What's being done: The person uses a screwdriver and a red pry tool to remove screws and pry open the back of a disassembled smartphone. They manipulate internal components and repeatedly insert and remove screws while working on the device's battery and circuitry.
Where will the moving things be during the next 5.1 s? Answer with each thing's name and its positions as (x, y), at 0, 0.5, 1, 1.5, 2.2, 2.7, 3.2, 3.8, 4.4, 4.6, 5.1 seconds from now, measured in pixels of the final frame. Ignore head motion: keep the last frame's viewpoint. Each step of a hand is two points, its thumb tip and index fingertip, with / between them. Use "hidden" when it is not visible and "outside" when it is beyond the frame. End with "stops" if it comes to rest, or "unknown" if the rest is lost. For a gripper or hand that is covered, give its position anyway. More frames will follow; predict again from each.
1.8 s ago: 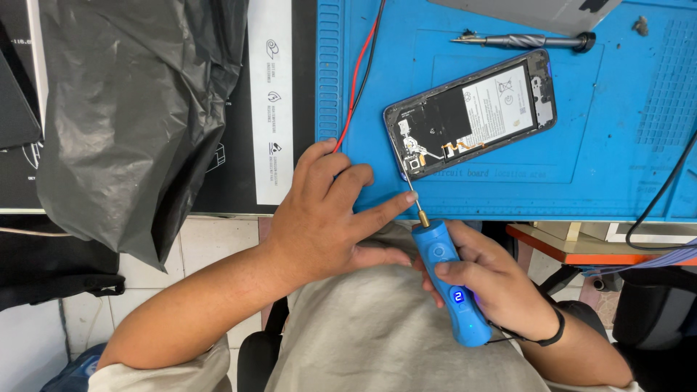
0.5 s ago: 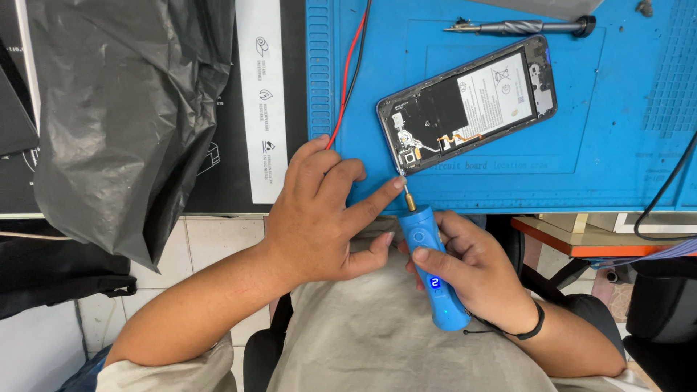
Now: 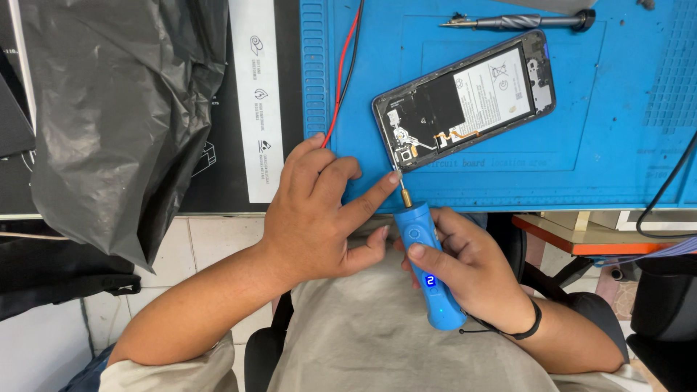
blue electric rotary glue remover tool: (427, 262) (437, 279) (441, 287) (437, 287) (432, 280) (439, 288) (437, 283) (427, 272) (469, 264) (495, 267) (600, 165)
left hand: (384, 234)/(397, 180) (384, 236)/(403, 197) (383, 236)/(404, 200) (384, 237)/(402, 200) (383, 237)/(402, 192) (380, 238)/(403, 203) (381, 238)/(402, 196) (376, 228)/(393, 174) (376, 231)/(367, 189) (385, 259)/(388, 230) (369, 218)/(364, 204)
right hand: (416, 250)/(405, 228) (424, 271)/(417, 242) (429, 281)/(421, 252) (425, 283)/(419, 254) (417, 276)/(413, 248) (426, 287)/(423, 254) (424, 280)/(422, 249) (410, 261)/(405, 233) (454, 290)/(442, 241) (473, 293)/(457, 242) (494, 192)/(489, 176)

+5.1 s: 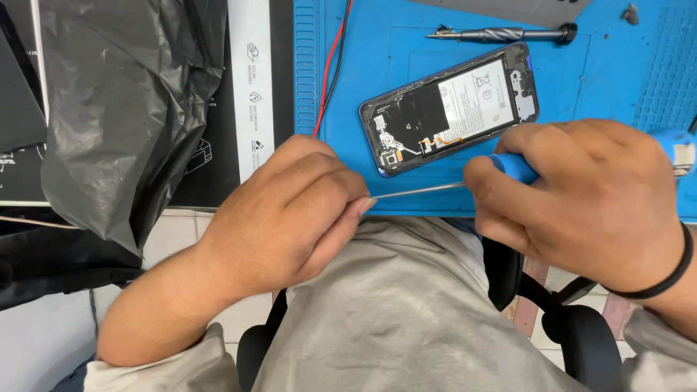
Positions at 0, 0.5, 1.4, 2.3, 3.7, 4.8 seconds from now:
blue electric rotary glue remover tool: (577, 163) outside outside outside outside outside
gray phone back cover: (507, 9) (507, 9) (507, 9) (507, 9) outside outside
left hand: (364, 213)/(359, 199) (339, 134)/(294, 156) outside outside outside outside
right hand: (485, 192)/(479, 175) outside outside outside (558, 184)/(613, 132) (560, 128)/(610, 55)

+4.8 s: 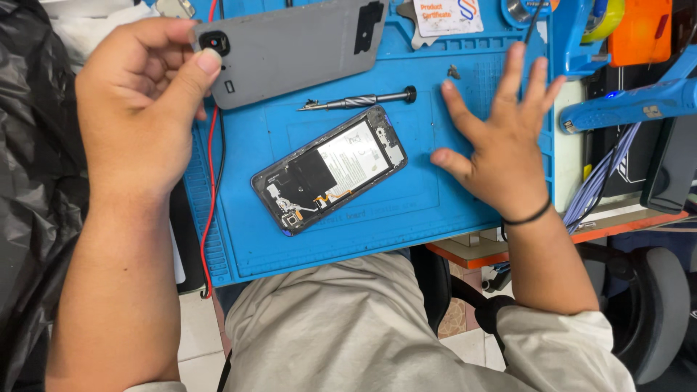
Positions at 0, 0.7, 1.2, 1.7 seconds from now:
gray phone back cover: (291, 51) (287, 53) (288, 49) (305, 56)
left hand: (209, 56)/(193, 28) (210, 60)/(195, 33) (206, 58)/(190, 29) (216, 65)/(204, 38)
right hand: (425, 155)/(442, 94) (462, 72)/(469, 63) (471, 68)/(472, 58) (476, 65)/(478, 56)

